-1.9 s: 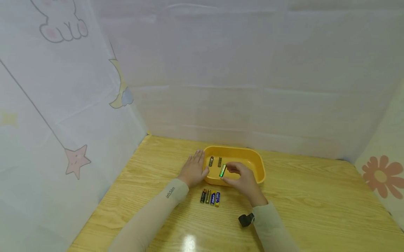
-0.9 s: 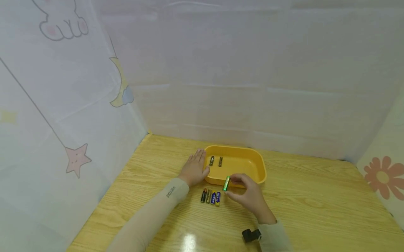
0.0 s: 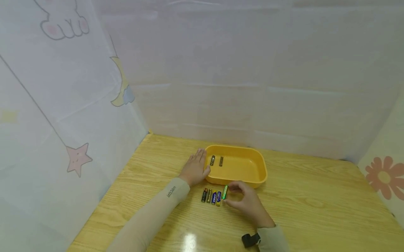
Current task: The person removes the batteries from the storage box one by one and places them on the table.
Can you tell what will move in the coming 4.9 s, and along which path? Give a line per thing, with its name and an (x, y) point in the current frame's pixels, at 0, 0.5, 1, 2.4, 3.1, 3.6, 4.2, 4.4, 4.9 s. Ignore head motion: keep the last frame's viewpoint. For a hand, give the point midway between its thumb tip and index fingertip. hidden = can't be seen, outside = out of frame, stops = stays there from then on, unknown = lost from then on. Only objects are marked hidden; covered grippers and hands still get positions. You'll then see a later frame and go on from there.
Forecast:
right hand: (230, 195) (229, 197) (229, 198) (228, 201) (228, 201) (228, 200) (230, 193) (233, 189) (236, 174)

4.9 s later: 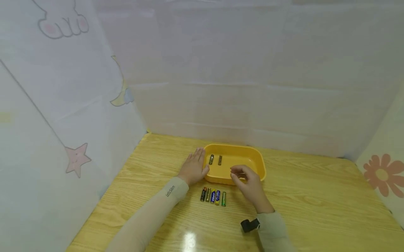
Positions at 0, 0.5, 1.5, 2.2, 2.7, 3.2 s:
right hand: (235, 173) (231, 163) (227, 157) (224, 160) (224, 161) (224, 164)

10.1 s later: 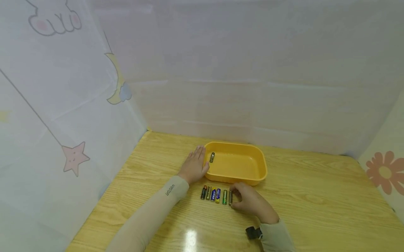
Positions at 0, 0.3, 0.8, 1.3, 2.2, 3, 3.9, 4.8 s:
right hand: (235, 200) (235, 200) (235, 200) (235, 200) (236, 197) (238, 178) (227, 161) (221, 159)

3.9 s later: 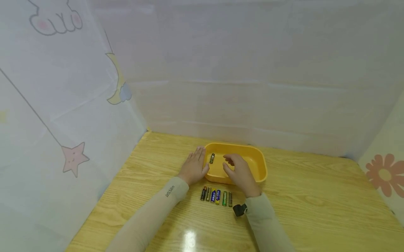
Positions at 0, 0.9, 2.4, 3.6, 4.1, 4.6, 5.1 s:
right hand: (227, 162) (221, 160) (215, 159) (216, 162) stops

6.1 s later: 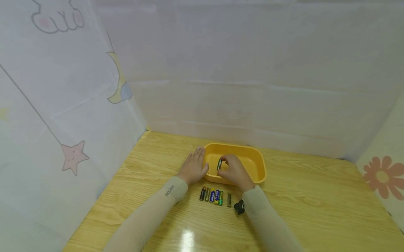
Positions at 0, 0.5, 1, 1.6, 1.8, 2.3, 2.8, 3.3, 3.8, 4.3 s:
black and green battery with white lettering: (220, 165) (222, 165) (225, 167) (231, 176) (234, 179) (235, 186) (236, 194) (236, 197) (235, 200) (234, 200)
right hand: (223, 166) (226, 167) (229, 169) (235, 178) (238, 181) (241, 188) (240, 196) (240, 201) stops

